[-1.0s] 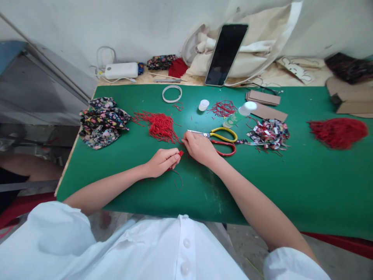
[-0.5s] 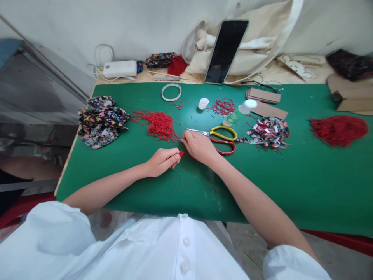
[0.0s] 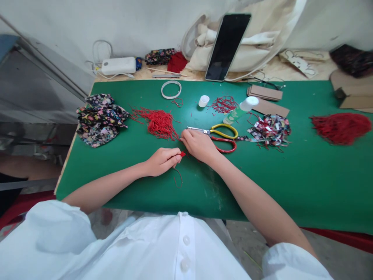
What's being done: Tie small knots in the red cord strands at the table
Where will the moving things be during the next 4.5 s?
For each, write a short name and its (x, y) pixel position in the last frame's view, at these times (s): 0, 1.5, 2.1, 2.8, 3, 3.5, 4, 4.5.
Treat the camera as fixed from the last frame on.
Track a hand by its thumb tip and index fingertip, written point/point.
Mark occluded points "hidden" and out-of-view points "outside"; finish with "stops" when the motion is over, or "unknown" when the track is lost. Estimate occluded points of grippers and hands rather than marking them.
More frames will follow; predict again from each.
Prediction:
small bundle of red cord strands: (182, 156) (172, 148) (174, 146) stops
left hand: (182, 156)/(176, 164) (174, 144)/(169, 153) (175, 145)/(170, 154) (174, 145)/(171, 152) (173, 144)/(170, 151) (174, 143)/(172, 151) stops
right hand: (181, 138)/(183, 139) (173, 154)/(173, 155) (175, 150)/(175, 152) (177, 146)/(178, 147) (177, 145)/(179, 146) (179, 143)/(180, 143) (180, 143)/(180, 143) (176, 147)/(178, 146)

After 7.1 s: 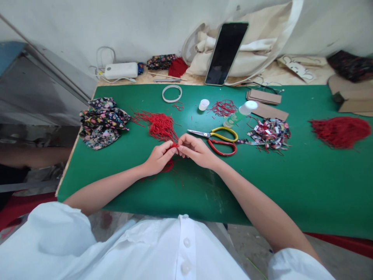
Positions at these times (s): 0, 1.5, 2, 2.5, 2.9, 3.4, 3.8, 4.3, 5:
right hand: (177, 146)/(179, 148) (177, 146)/(181, 154) stops

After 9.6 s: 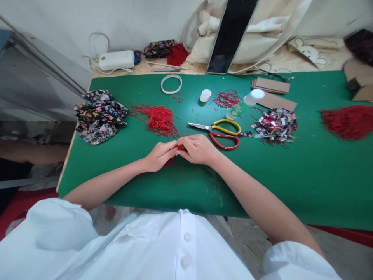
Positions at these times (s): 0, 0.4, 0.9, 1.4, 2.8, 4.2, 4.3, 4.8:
small bundle of red cord strands: (179, 147) (178, 147) (178, 146) (176, 149) (194, 137) (220, 131) (218, 131) (206, 133)
left hand: (180, 148)/(178, 154) (180, 148)/(172, 155) (179, 147)/(172, 154) (180, 146)/(174, 154) (178, 146)/(175, 155) (222, 133)/(208, 146) (220, 131)/(206, 145) (208, 130)/(194, 143)
right hand: (174, 150)/(177, 146) (173, 151)/(178, 142) (173, 150)/(180, 146) (175, 145)/(180, 149) (246, 97)/(235, 123) (238, 114)/(228, 134) (236, 115)/(226, 134) (221, 118)/(214, 135)

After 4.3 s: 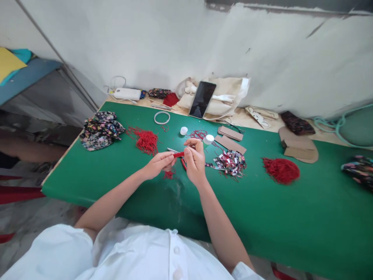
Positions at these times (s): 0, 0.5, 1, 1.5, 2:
small bundle of red cord strands: (178, 156) (171, 156) (166, 165) (166, 168) (146, 169)
left hand: (176, 156)/(171, 165) (171, 154)/(163, 162) unknown
right hand: (187, 148)/(184, 159) (180, 148)/(178, 158) (169, 157)/(168, 161) (168, 158)/(171, 164) (225, 111)/(223, 114)

